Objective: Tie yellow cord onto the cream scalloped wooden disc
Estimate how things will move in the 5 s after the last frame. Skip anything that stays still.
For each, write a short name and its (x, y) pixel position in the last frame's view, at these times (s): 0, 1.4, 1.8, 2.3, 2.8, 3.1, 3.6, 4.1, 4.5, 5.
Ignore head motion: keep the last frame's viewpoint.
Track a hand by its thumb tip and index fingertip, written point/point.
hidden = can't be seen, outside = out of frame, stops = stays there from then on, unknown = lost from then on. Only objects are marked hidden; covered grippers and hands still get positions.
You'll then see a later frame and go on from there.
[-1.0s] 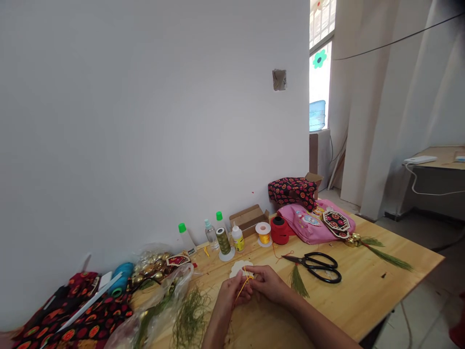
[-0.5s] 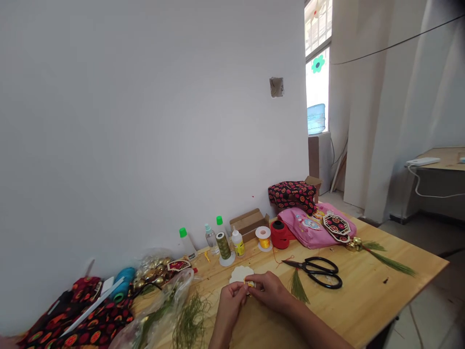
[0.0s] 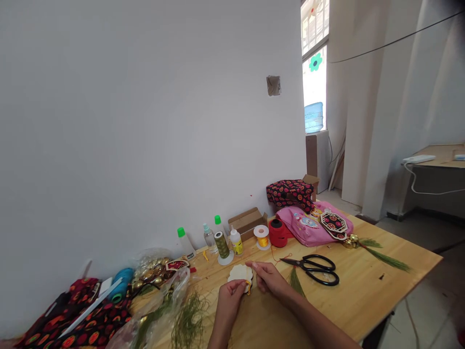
right hand: (252, 264)/(244, 267) (253, 276)/(251, 280) (252, 278)/(250, 281) (251, 272)/(245, 264) (244, 282)/(241, 265) (245, 278)/(245, 263) (248, 277)/(249, 265) (256, 265)/(249, 271) (253, 259)/(245, 254) (251, 257)/(242, 257)

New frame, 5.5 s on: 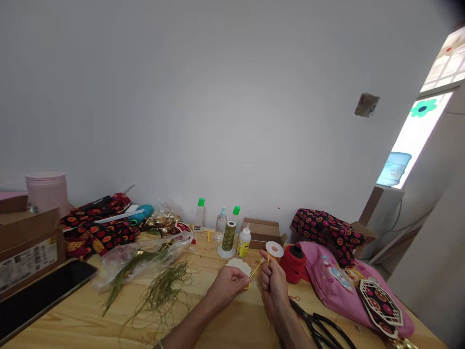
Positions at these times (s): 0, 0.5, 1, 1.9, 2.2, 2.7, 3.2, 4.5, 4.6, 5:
yellow cord: (255, 269) (254, 272) (241, 276) (243, 283) (243, 282) (241, 276) (241, 280) (245, 277) (245, 278) (248, 273)
left hand: (251, 278)/(250, 284) (250, 278)/(250, 284) (239, 279)/(241, 287) (240, 277)/(240, 282) (240, 275)/(239, 277) (242, 278)/(241, 273) (242, 281)/(240, 280) (244, 277)/(244, 282) (243, 277)/(245, 282) (245, 276)/(248, 280)
right hand: (268, 257)/(263, 249) (269, 257)/(265, 249) (240, 284)/(240, 261) (241, 281)/(240, 285) (240, 280)/(239, 283) (241, 274)/(237, 290) (241, 276)/(240, 283) (248, 274)/(247, 274) (250, 274)/(247, 276) (255, 267)/(254, 269)

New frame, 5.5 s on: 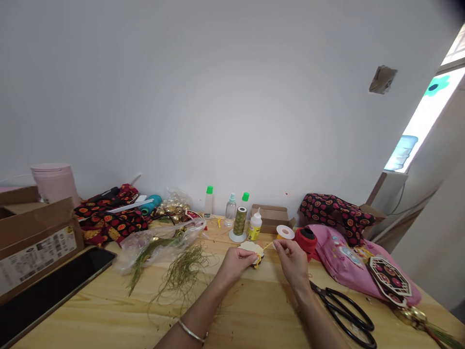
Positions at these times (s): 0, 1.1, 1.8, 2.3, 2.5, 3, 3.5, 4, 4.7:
yellow cord: (265, 248) (270, 245) (270, 247) (271, 253) (270, 253) (269, 254) (271, 249) (273, 260) (274, 261)
cream scalloped wooden disc: (251, 252) (253, 253) (253, 255) (254, 257) (254, 258) (257, 260) (255, 259) (259, 265) (260, 257)
left hand: (259, 256)/(261, 256) (262, 258)/(266, 260) (265, 262)/(267, 262) (267, 268)/(267, 275) (266, 268)/(264, 279) (267, 264)/(268, 271) (266, 260)/(272, 259) (267, 261)/(269, 258) (264, 259)/(266, 265)
right hand: (277, 242)/(275, 243) (282, 238)/(281, 239) (281, 237)/(280, 240) (279, 238)/(279, 241) (279, 238)/(279, 242) (282, 238)/(283, 241) (286, 236)/(285, 238) (284, 237)/(287, 241) (286, 237)/(289, 243)

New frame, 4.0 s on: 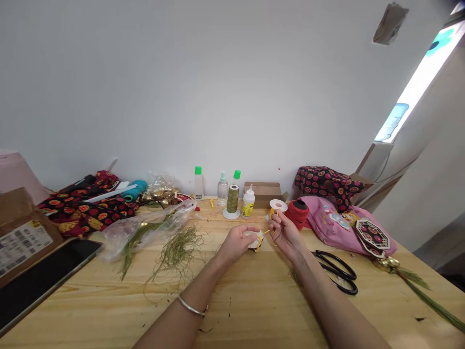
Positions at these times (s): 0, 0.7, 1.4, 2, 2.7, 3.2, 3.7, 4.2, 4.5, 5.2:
yellow cord: (266, 233) (266, 233) (253, 237) (254, 237) (253, 235) (252, 236) (251, 234) stops
cream scalloped wooden disc: (252, 238) (253, 231) (250, 231) (249, 232) (250, 229) (248, 229) (246, 228) (246, 228) (247, 228) (244, 229)
left hand: (260, 234)/(262, 231) (257, 233)/(260, 238) (254, 233)/(255, 240) (251, 236)/(253, 243) (254, 230)/(255, 234) (253, 232)/(253, 235) (254, 233)/(254, 231) (255, 231)/(254, 233) (255, 230)/(253, 231) (249, 225)/(249, 230)
right hand: (277, 210)/(279, 214) (278, 210)/(282, 215) (254, 235)/(250, 232) (260, 233)/(256, 237) (256, 232)/(254, 233) (258, 232)/(254, 234) (256, 231)/(254, 233) (256, 228)/(253, 231) (255, 228)/(252, 230) (249, 232)/(247, 222)

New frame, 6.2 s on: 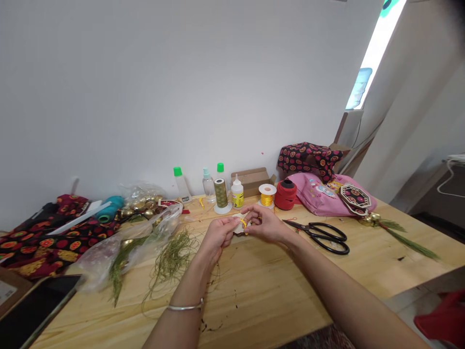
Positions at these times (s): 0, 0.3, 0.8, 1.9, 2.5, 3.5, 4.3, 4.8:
yellow cord: (243, 223) (245, 225) (247, 227) (248, 226) (245, 221) (244, 236) (243, 232) (237, 232)
left hand: (240, 218)/(242, 223) (246, 221)/(247, 226) (249, 223)/(251, 226) (247, 225)/(248, 227) (241, 221)/(242, 222) (241, 219)/(239, 232) (241, 220)/(239, 219) (241, 221)/(241, 218)
right hand: (244, 232)/(242, 214) (246, 221)/(243, 215) (249, 216)/(246, 215) (250, 218)/(247, 217) (253, 214)/(252, 221) (240, 230)/(235, 220) (245, 223)/(241, 224) (246, 224)/(241, 223)

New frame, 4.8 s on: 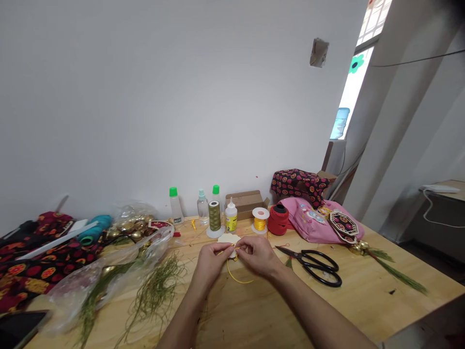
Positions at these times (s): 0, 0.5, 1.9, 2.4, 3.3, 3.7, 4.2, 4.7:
yellow cord: (230, 260) (235, 259) (237, 261) (236, 261) (236, 257) (235, 248) (244, 242) (251, 248)
right hand: (239, 250)/(235, 249) (239, 250)/(235, 250) (240, 251)/(235, 252) (240, 252)/(235, 252) (239, 250)/(235, 254) (237, 246)/(232, 253) (259, 222)/(256, 224) (263, 218)/(262, 222)

